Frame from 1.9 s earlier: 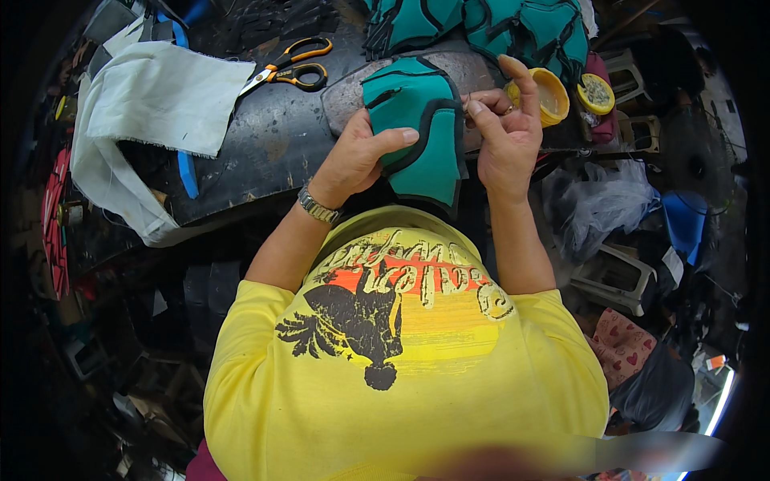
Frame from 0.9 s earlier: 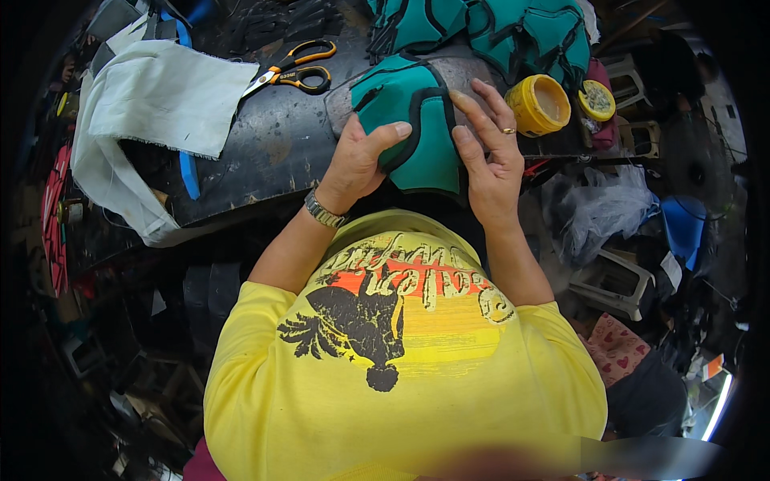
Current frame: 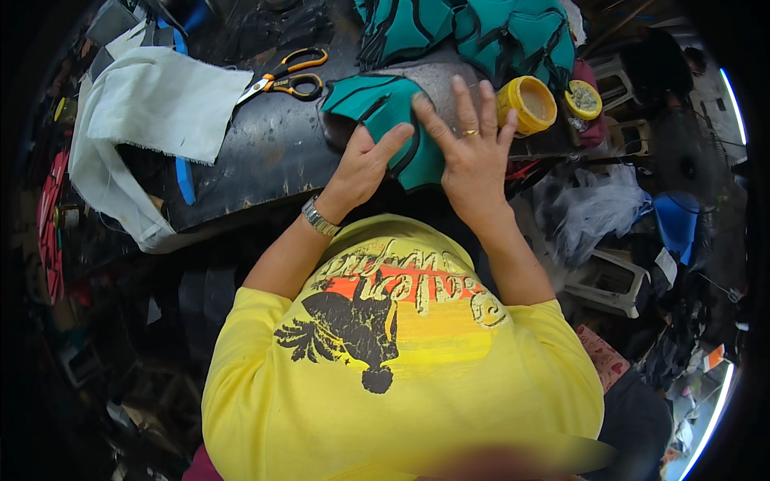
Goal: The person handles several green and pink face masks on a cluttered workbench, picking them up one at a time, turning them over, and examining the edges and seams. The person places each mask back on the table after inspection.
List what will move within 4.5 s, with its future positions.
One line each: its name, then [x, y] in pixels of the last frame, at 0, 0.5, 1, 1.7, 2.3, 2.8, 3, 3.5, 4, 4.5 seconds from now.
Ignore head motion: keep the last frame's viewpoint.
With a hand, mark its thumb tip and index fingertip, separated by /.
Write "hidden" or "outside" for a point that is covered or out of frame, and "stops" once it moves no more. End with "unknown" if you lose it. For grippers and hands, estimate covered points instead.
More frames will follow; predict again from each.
green face mask with black trim: [387, 120] [416, 85] [584, 4] hidden hidden hidden hidden hidden hidden hidden
green face mask with black trim: [409, 25] [409, 25] [409, 25] [409, 25] [394, 25] [330, 67] [343, 75] [395, 76] [384, 80] [399, 81]
left hand: [403, 127]/[409, 102] [389, 105]/[418, 74] [412, 167]/[419, 132] [410, 168]/[414, 144] [418, 123]/[409, 86] [339, 88]/[347, 72] [346, 91]/[350, 75] [408, 91]/[427, 79] [404, 95]/[416, 82] [387, 86]/[414, 79]
right hand: [457, 142]/[416, 107] [418, 141]/[465, 58] [566, 28]/[619, 33] [454, 14]/outside [453, 31]/outside [535, 85]/[540, 93] [554, 81]/[558, 85] [503, 139]/[492, 101] [447, 135]/[451, 89] [511, 126]/[473, 89]

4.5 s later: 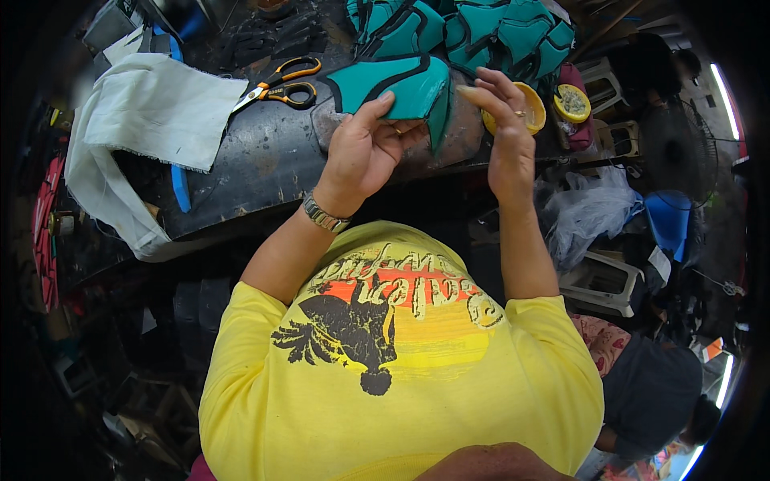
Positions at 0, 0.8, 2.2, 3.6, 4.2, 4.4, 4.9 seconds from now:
green face mask with black trim: [391, 89] [396, 98] [395, 120] [384, 123] [384, 135] [381, 125] [374, 133]
left hand: [380, 94]/[406, 87] [376, 99]/[400, 89] [405, 128]/[411, 113] [391, 127]/[398, 111] [375, 122]/[388, 110] [403, 159]/[396, 121] [380, 142]/[377, 107]
right hand: [501, 131]/[464, 96] [416, 146]/[421, 91] [436, 128]/[449, 71] [427, 149]/[431, 121] [425, 160]/[453, 94] [421, 154]/[446, 92] [482, 114]/[491, 88]

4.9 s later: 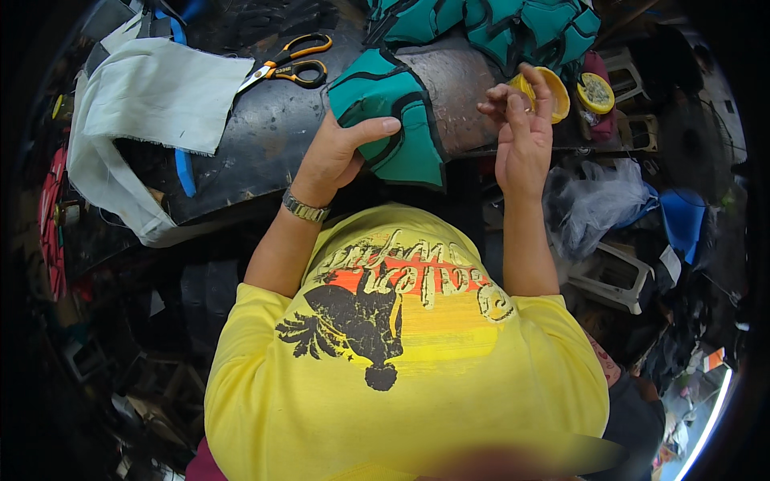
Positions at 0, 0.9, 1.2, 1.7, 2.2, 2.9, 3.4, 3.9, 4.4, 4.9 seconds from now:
left hand: [394, 125]/[392, 87] [386, 99]/[383, 75] [388, 109]/[387, 76] [400, 128]/[400, 94] [392, 123]/[398, 94] [391, 125]/[393, 93] [387, 124]/[394, 94] [394, 125]/[397, 91] [393, 110]/[388, 84] [386, 104]/[388, 83]
right hand: [504, 100]/[514, 72] [434, 179]/[430, 139] [489, 131]/[494, 89] [454, 121]/[463, 70] [463, 126]/[477, 76] [434, 127]/[421, 110] [445, 127]/[431, 103] [444, 127]/[439, 99] [453, 128]/[412, 98] [423, 135]/[436, 105]

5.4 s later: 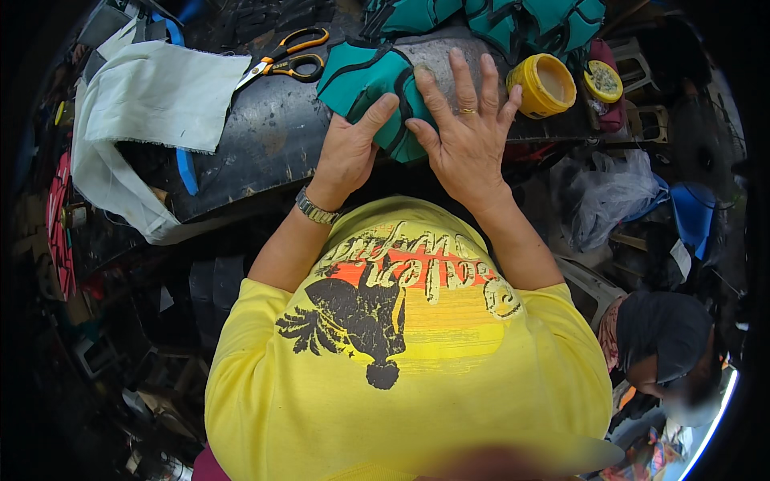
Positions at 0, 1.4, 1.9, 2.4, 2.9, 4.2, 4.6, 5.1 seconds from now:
green face mask with black trim: [375, 94] [405, 138] [541, 9] [574, 2] hidden hidden hidden hidden
green face mask with black trim: [421, 12] [421, 12] [421, 12] [421, 12] [421, 12] outside [368, 55] [380, 54]
left hand: [389, 99]/[384, 72] [361, 137]/[360, 123] [372, 108]/[376, 83] [386, 118]/[388, 98] [390, 118]/[392, 98] [409, 128]/[413, 109] [417, 76]/[411, 52] [394, 58]/[399, 37]
right hand: [408, 124]/[417, 80] [497, 114]/[498, 89] [571, 48]/[600, 14] [578, 18]/[620, 3] outside outside [451, 81]/[458, 22] [558, 61]/[558, 61]

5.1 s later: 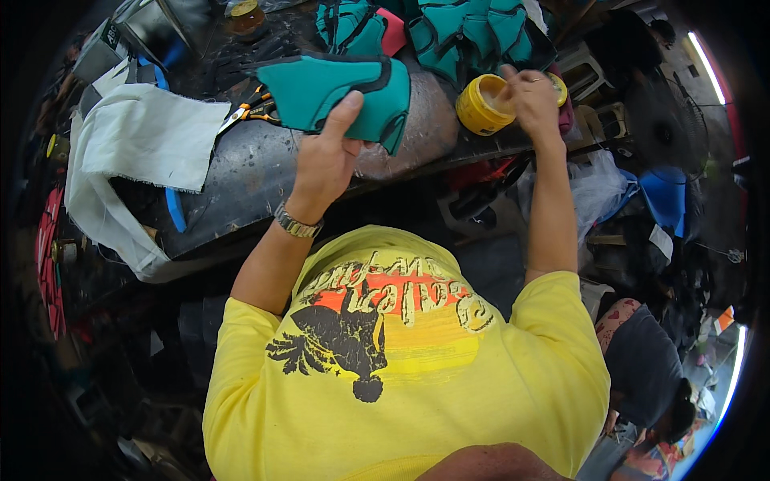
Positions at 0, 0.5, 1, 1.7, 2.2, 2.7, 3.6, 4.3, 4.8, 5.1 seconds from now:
green face mask with black trim: [340, 95] [381, 95] [366, 100] [384, 114] [379, 115] [380, 121] [375, 132] [368, 132] stops
left hand: [350, 96]/[354, 78] [403, 98]/[405, 83] [388, 100]/[395, 90] [364, 100]/[393, 91] [357, 100]/[382, 92] [358, 106]/[379, 98] [396, 156]/[394, 119] [387, 148]/[380, 94] [386, 148]/[380, 97] [360, 124]/[375, 105]
right hand: [501, 78]/[502, 79] [480, 129]/[469, 104] [415, 157]/[418, 117] [406, 156]/[409, 106] [416, 172]/[404, 119] [409, 149]/[402, 119] [426, 134]/[440, 83] [461, 133]/[467, 104] [420, 153]/[416, 127] [401, 176]/[397, 137]

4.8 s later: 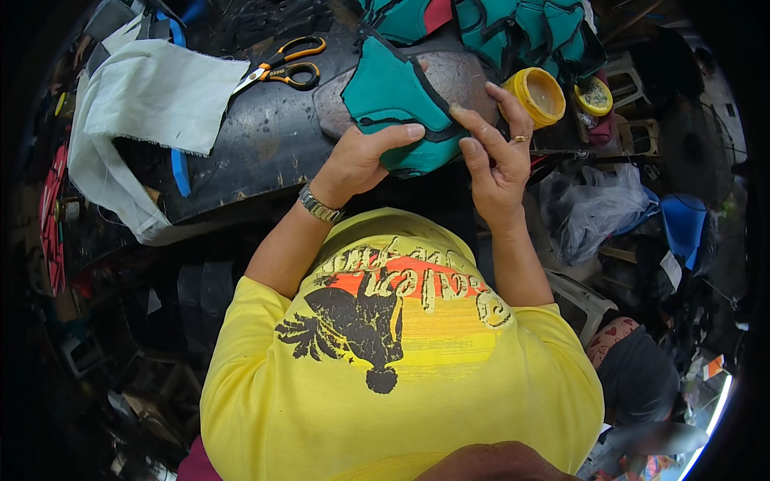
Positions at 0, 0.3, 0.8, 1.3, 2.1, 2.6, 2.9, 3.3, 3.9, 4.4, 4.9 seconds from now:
green face mask with black trim: [401, 108] [396, 109] [393, 111] [404, 126] [396, 122] [395, 115] [389, 110] [388, 98] outside [574, 15] hidden
left hand: [418, 131]/[418, 73] [393, 99]/[411, 81] [373, 86]/[398, 75] [408, 144]/[411, 117] [398, 136]/[398, 106] [404, 132]/[404, 102] [406, 130]/[413, 106] [381, 110]/[392, 142] [402, 152]/[404, 104] [384, 154]/[385, 127] [385, 157]/[384, 132]
right hand: [455, 142]/[456, 113] [432, 165]/[432, 121] [444, 144]/[472, 74] [451, 121]/[475, 75] [452, 121]/[424, 113] [451, 126]/[438, 96] [409, 147]/[433, 94] [400, 170]/[439, 98] [486, 22]/outside [585, 23]/[624, 30] [576, 19]/[626, 23]

